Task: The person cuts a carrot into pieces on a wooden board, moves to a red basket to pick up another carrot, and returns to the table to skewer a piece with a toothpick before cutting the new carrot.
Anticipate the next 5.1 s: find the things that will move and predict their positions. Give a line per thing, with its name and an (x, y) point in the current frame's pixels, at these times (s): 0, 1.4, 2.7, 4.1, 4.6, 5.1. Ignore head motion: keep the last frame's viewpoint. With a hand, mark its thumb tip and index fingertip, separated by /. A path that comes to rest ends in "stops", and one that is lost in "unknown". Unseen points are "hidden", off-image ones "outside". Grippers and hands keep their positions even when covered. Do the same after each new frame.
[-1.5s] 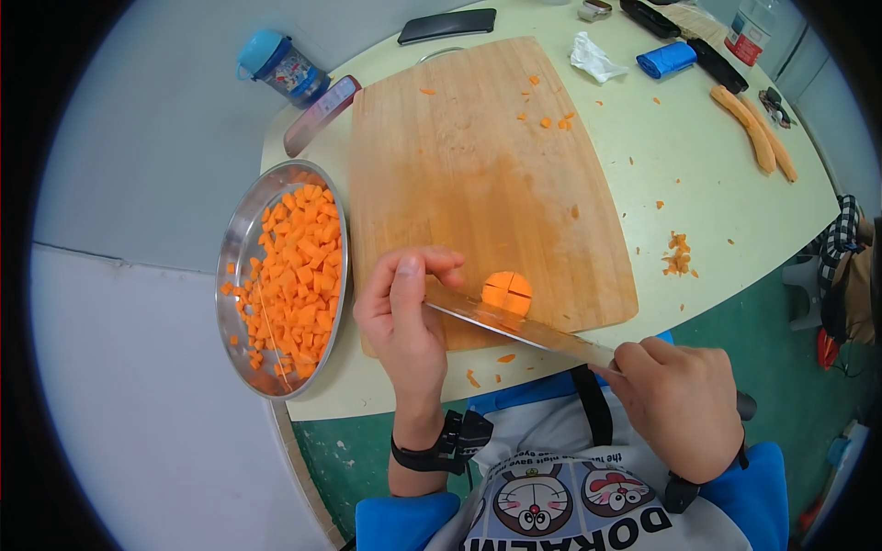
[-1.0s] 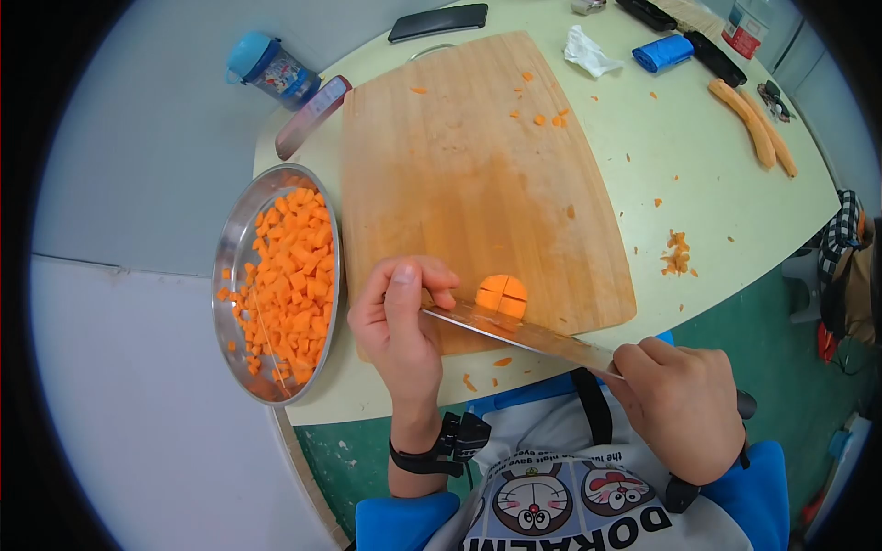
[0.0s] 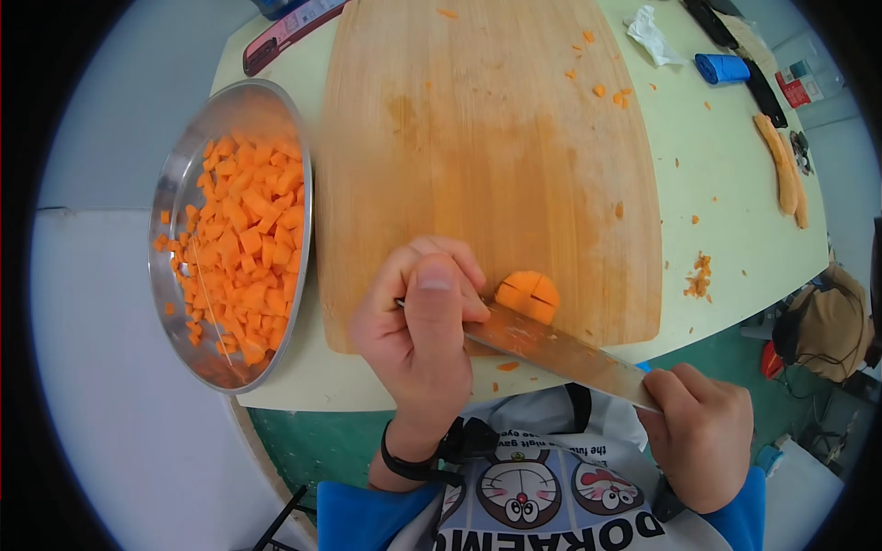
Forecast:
steel cleaver with black handle: (565, 355) (710, 296) hidden (579, 88) (503, 46) (498, 49)
carrot chunk cut into pieces: (526, 298) (529, 293) (443, 313) hidden hidden hidden
left hand: (425, 257)/(460, 307) (560, 313)/(529, 266) (488, 392)/(463, 356) (307, 393)/(320, 390) (370, 372)/(389, 372) (372, 371)/(390, 366)
right hand: (644, 414)/(653, 395) (737, 390)/(739, 399) unknown

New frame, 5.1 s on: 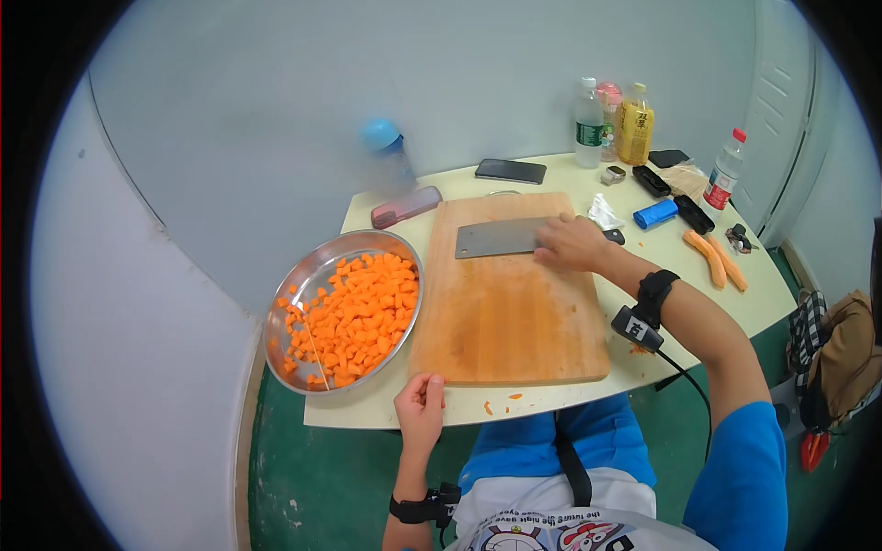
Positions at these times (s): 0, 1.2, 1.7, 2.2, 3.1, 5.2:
steel cleaver with black handle: (513, 237) (562, 247) stops

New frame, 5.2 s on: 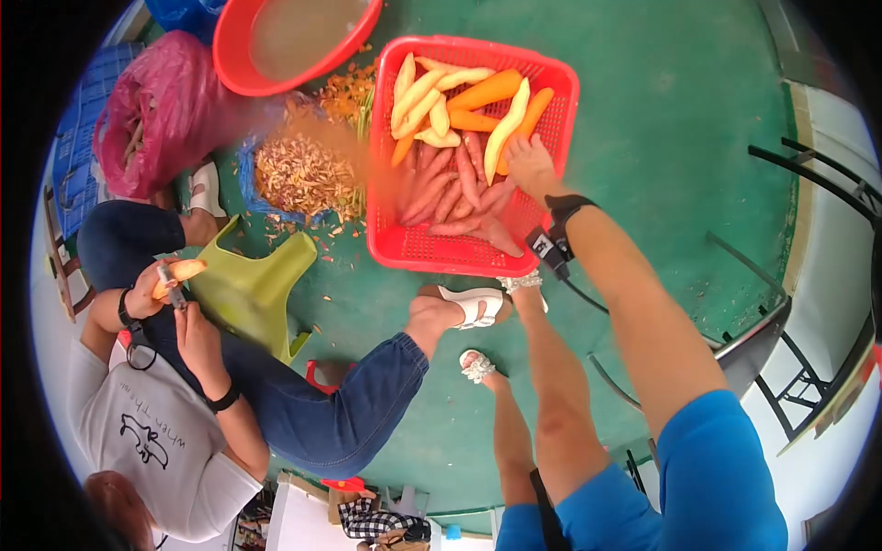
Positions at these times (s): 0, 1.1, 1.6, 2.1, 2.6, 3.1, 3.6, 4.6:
large peeled carrot: (525, 124) (495, 259) (459, 358) (473, 425) outside hidden outside outside
large peeled carrot: (485, 91) (485, 91) (481, 93) (500, 127) (572, 481) outside outside outside
left hand: outside/(440, 548) (463, 308)/(483, 304) (424, 333)/(439, 324) (438, 406)/(454, 392) outside unknown
right hand: (515, 161)/(510, 147) (517, 281)/(510, 250) (489, 100)/(480, 86) (518, 147)/(525, 123) (550, 486)/(560, 425) outside outside outside

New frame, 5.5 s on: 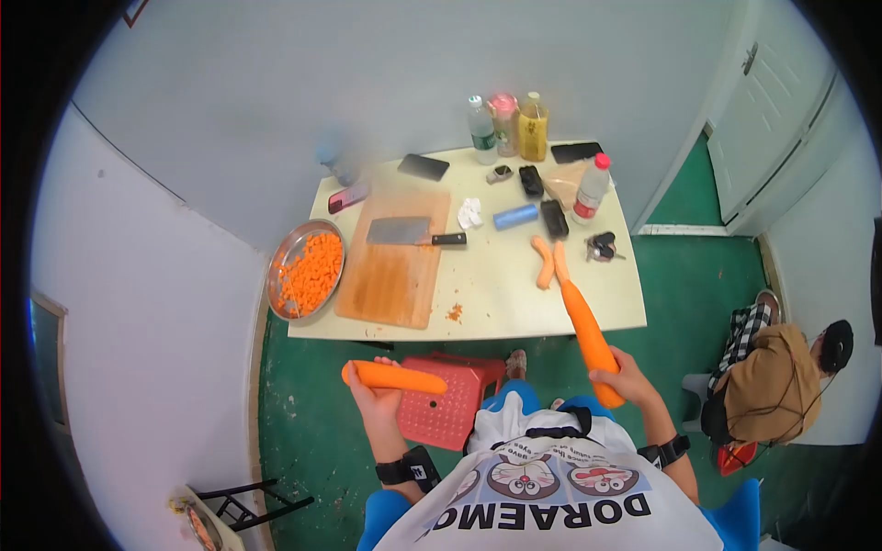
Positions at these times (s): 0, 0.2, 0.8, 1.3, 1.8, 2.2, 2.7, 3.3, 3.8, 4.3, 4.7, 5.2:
large peeled carrot: (394, 376) (386, 329) (361, 322) (375, 285) (382, 288) (379, 287) (351, 271) (373, 275) stops
large peeled carrot: (591, 342) (588, 313) (557, 294) (502, 265) (471, 279) (446, 295) (418, 278) (437, 279) (408, 210) (405, 196) stops
left hand: (349, 361)/(373, 359) (340, 319)/(360, 313) (324, 314)/(335, 314) (351, 281)/(362, 285) (353, 279)/(368, 282) (350, 279)/(372, 285) (358, 293)/(367, 288) (370, 285)/(369, 268) (373, 298)/(366, 276) stops
right hand: (590, 377)/(594, 358) (583, 344)/(586, 329) (555, 320)/(557, 310) (495, 287)/(504, 274) (462, 307)/(474, 289) (432, 323)/(445, 306) (408, 308)/(418, 292) (420, 305)/(434, 293) (411, 241)/(421, 221) (410, 209)/(410, 189) (401, 206)/(411, 190) (429, 249)/(436, 237)

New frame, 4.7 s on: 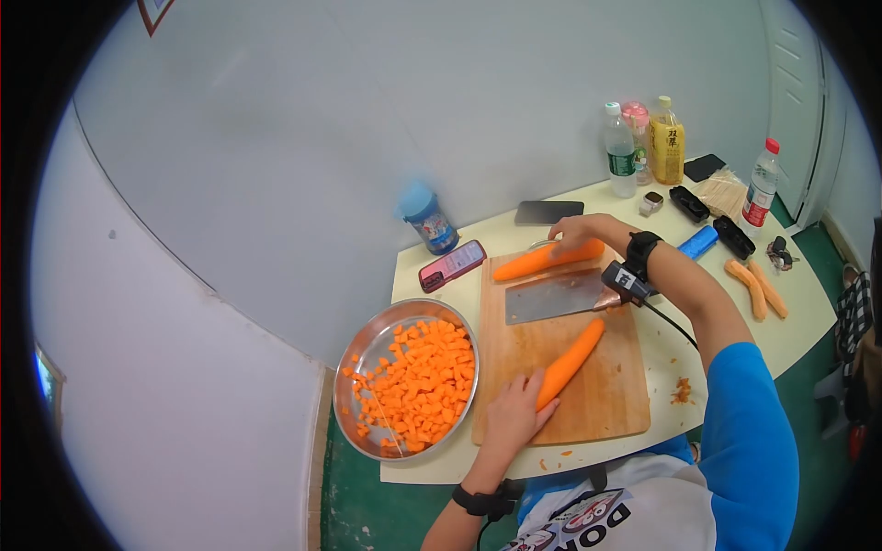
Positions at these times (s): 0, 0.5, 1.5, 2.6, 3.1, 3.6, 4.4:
steel cleaver with black handle: (562, 295) (565, 295) (568, 293) (579, 312) (646, 327) (603, 355) (593, 324)
large peeled carrot: (566, 364) (564, 368) (565, 380) (563, 373) (578, 363) (567, 374) (547, 396)
left hand: (556, 401)/(541, 371) (554, 400)/(540, 372) (559, 407)/(540, 382) (557, 407)/(539, 377) (586, 395)/(564, 366) (570, 396)/(552, 375) (537, 432)/(515, 406)
right hand: (553, 259)/(552, 239) (616, 310)/(618, 292) (614, 303)/(621, 296) (628, 333)/(620, 324) (698, 346)/(691, 331) (673, 365)/(669, 354) (637, 341)/(641, 343)

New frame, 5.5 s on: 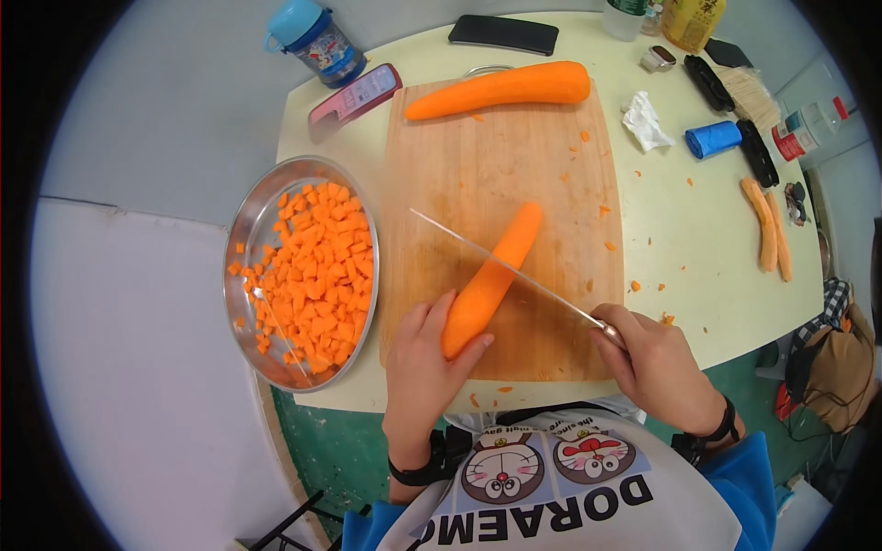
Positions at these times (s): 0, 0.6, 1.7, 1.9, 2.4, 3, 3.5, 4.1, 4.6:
steel cleaver with black handle: (517, 274) (514, 273) (523, 271) (521, 267) (515, 255) (512, 258) (514, 261) (506, 260) (507, 256)
large peeled carrot: (489, 282) (490, 283) (477, 299) stops
left hand: (485, 337)/(448, 295) (485, 337)/(451, 293) (449, 174)/(457, 158) (451, 180)/(464, 166) (442, 186)/(468, 196) (432, 197)/(463, 206) (437, 202)/(468, 205) (431, 202)/(456, 210) (441, 180)/(466, 184)
right hand: (599, 340)/(601, 325) (600, 338)/(607, 327) (598, 335)/(614, 324) (599, 327)/(615, 316) (601, 320)/(605, 309) (587, 315)/(603, 306) (587, 316)/(602, 309) (583, 320)/(598, 313) (578, 311)/(598, 307)

